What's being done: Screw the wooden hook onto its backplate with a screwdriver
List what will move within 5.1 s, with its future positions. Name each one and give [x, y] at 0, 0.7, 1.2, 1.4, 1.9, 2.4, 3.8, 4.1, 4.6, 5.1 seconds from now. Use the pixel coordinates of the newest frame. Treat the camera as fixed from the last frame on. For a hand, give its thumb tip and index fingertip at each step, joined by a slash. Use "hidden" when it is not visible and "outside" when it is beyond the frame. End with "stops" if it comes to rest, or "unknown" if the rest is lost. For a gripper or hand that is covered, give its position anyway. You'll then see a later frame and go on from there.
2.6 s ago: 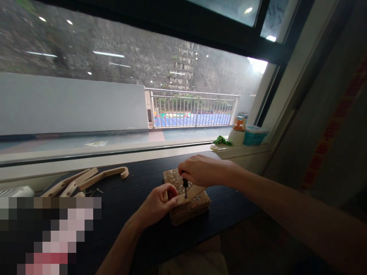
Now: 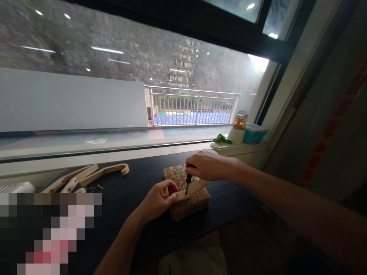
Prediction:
black-handled screwdriver: [189, 178] [188, 178] [189, 179] [191, 179] [189, 179] [190, 172] [195, 171] [191, 174] [188, 178] [187, 180]
right hand: [188, 170]/[192, 172] [185, 169]/[188, 171] [194, 174]/[191, 177] [190, 172]/[192, 174] [192, 174]/[190, 177] [186, 164]/[192, 167] [197, 163]/[198, 170] [191, 167]/[199, 174] [182, 164]/[189, 172] [187, 181]/[191, 184]

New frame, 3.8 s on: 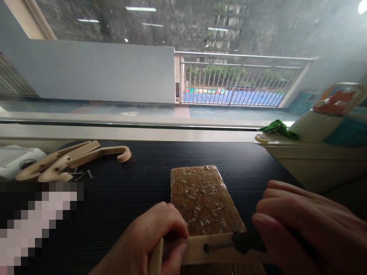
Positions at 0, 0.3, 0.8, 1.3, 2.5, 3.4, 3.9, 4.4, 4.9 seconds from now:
black-handled screwdriver: [244, 242] [230, 247] [216, 251] outside outside [218, 270] outside [220, 260] outside
curved wooden hook: hidden [197, 250] [196, 257] [194, 260] [196, 260] [198, 255] [199, 256] [199, 253] [199, 260]
right hand: [256, 214]/[259, 238] [233, 222]/[260, 257] [204, 200]/[221, 222] outside outside/[214, 255] [223, 274]/[214, 248] outside/[217, 260] [223, 272]/[216, 237] unknown

